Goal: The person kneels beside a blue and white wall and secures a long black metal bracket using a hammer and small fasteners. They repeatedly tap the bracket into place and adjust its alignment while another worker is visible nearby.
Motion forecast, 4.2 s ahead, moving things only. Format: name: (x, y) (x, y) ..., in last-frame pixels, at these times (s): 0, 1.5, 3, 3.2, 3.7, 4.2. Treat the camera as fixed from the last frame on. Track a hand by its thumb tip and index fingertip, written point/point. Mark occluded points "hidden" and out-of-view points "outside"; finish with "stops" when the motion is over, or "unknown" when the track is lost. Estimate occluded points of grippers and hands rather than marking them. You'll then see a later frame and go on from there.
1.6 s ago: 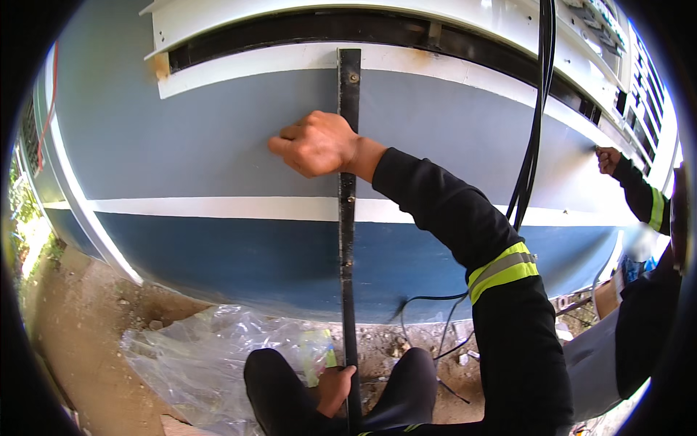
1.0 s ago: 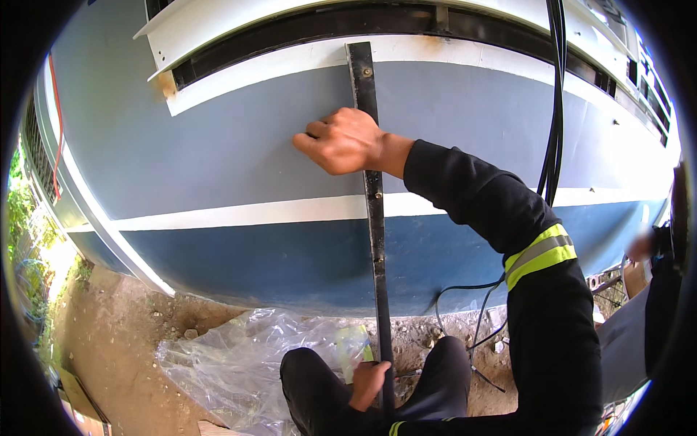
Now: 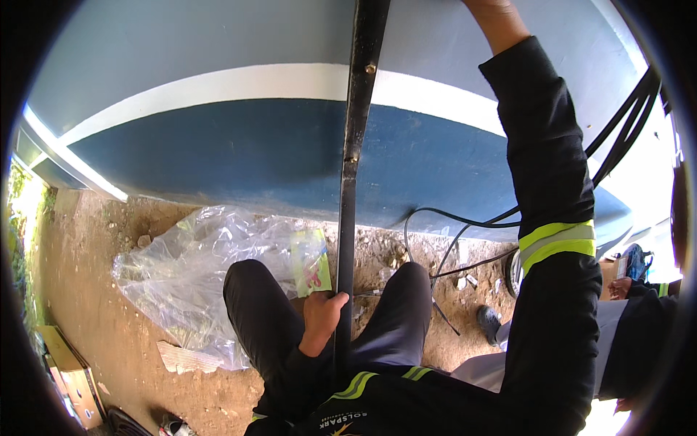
left hand: (343, 294)/(339, 303) (347, 324)/(349, 331) unknown

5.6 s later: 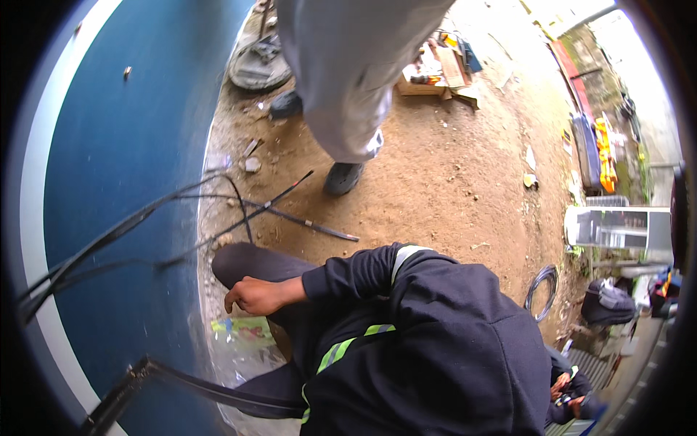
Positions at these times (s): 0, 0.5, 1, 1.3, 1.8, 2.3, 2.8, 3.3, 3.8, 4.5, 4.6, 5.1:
right hand: (241, 305)/(228, 311) (264, 304)/(259, 299) (362, 401)/(357, 391) (392, 430)/(390, 421) (456, 413)/(442, 402) (574, 341)/(573, 330) (634, 225)/(634, 221) (652, 157)/(652, 156) (634, 107)/(632, 105) (582, 11)/(581, 10) (576, 5)/(575, 4) outside

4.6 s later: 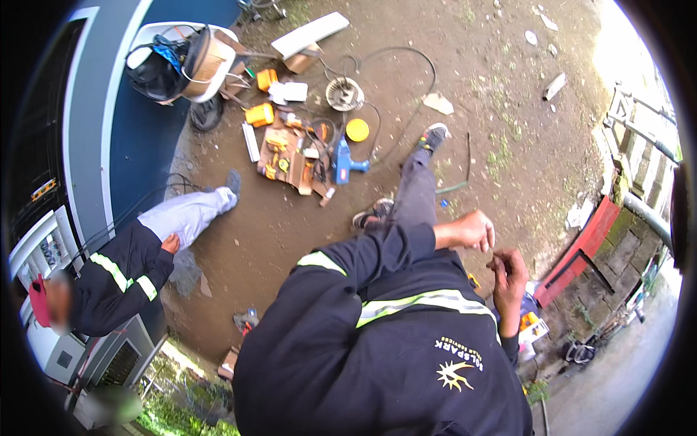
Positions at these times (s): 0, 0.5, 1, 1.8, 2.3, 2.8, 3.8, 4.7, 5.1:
left hand: (480, 237)/(489, 244) (536, 189)/(536, 199) (575, 261)/(568, 263) (560, 314)/(559, 313) (576, 271)/(574, 269) (570, 216)/(571, 210) (490, 297)/(490, 295) (360, 316)/(372, 314) (320, 315)/(324, 315)
right hand: (499, 258)/(498, 256) (555, 199)/(554, 197) (573, 268)/(577, 264) (556, 316)/(557, 314) (531, 314)/(529, 317) (477, 170)/(472, 170) (485, 231)/(484, 226) (324, 211)/(324, 205) (341, 241)/(350, 237)

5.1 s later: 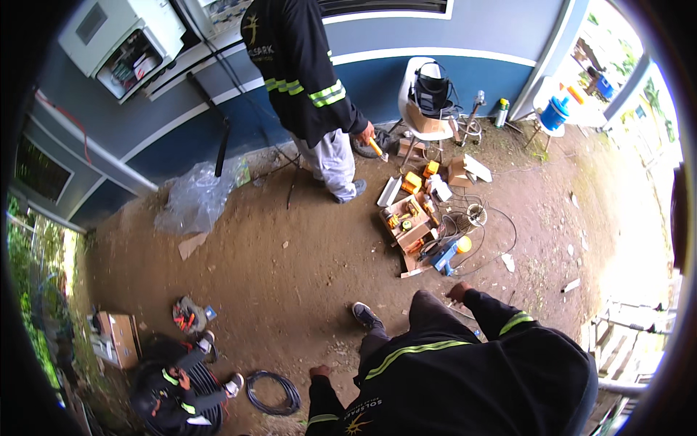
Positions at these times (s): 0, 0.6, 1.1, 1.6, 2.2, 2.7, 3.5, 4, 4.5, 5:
claw hammer with yellow and black handle: (376, 147) (376, 147) (401, 149) (384, 129) (165, 159) (164, 139) (166, 136) (191, 116) (196, 103) (191, 103)
left hand: (326, 365)/(327, 369) (286, 329)/(284, 336) (273, 276)/(268, 283) (290, 232)/(289, 235) (233, 207)/(236, 202) (192, 165)/(198, 169) (164, 141)/(165, 147) (176, 89)/(174, 93) (186, 78)/(184, 81) (185, 79)/(183, 83)
right hand: (441, 295)/(446, 298) (393, 158)/(381, 165) (416, 172)/(413, 173) (429, 169)/(437, 173) (199, 188)/(199, 177) (190, 178)/(199, 172) (159, 147)/(164, 140) (190, 119)/(194, 115) (200, 103)/(202, 101) (199, 101)/(201, 99)

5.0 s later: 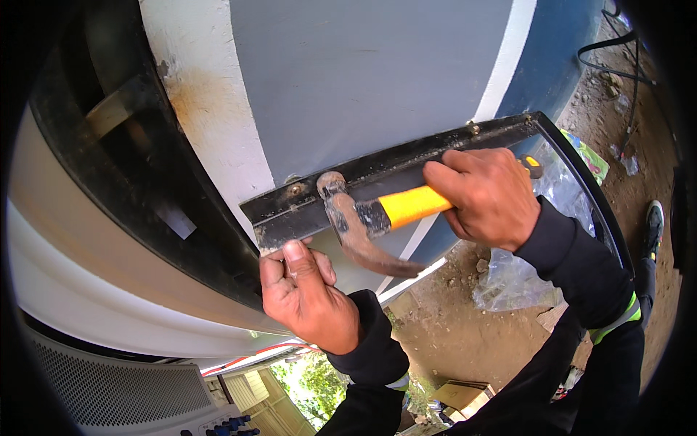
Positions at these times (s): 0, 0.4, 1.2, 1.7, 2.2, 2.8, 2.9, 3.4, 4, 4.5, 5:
claw hammer with yellow and black handle: (412, 205) (420, 225) (344, 266) (361, 282) (359, 268) (400, 262) (416, 261) (493, 246) (603, 225) (601, 222) (668, 205)
left hand: (289, 240)/(308, 253) (285, 247)/(298, 233) (262, 266)/(251, 238) (285, 248)/(273, 234) (288, 245)/(273, 230) (290, 250)/(300, 236) (289, 253)/(301, 238) (272, 244)/(287, 236) (330, 218)/(316, 218) (450, 224)/(461, 221) (561, 199)/(564, 198)
right hand: (444, 192)/(448, 183) (452, 204)/(455, 193) (389, 241)/(394, 232) (399, 243)/(403, 239) (398, 235)/(401, 231) (428, 244)/(430, 236) (437, 244)/(441, 236) (512, 249)/(521, 237) (613, 247)/(614, 233) (607, 242)/(612, 232) (664, 213)/(667, 213)

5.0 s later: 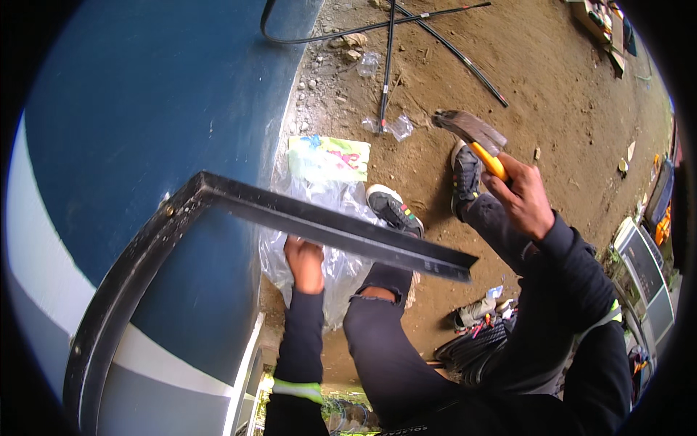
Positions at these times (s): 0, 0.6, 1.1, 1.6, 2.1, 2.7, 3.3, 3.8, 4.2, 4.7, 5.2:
claw hammer with yellow and black handle: (488, 159) (498, 116) (427, 118) (156, 228) (159, 262) hidden hidden hidden hidden hidden (370, 63)
left hand: (310, 232)/(314, 229) (340, 96)/(336, 89) (333, 114)/(325, 106) (176, 415)/(162, 413) unknown
right hand: (485, 174)/(490, 168) (501, 129)/(508, 127) (422, 137)/(426, 118) (179, 230)/(164, 220) (172, 275)/(154, 264) unknown

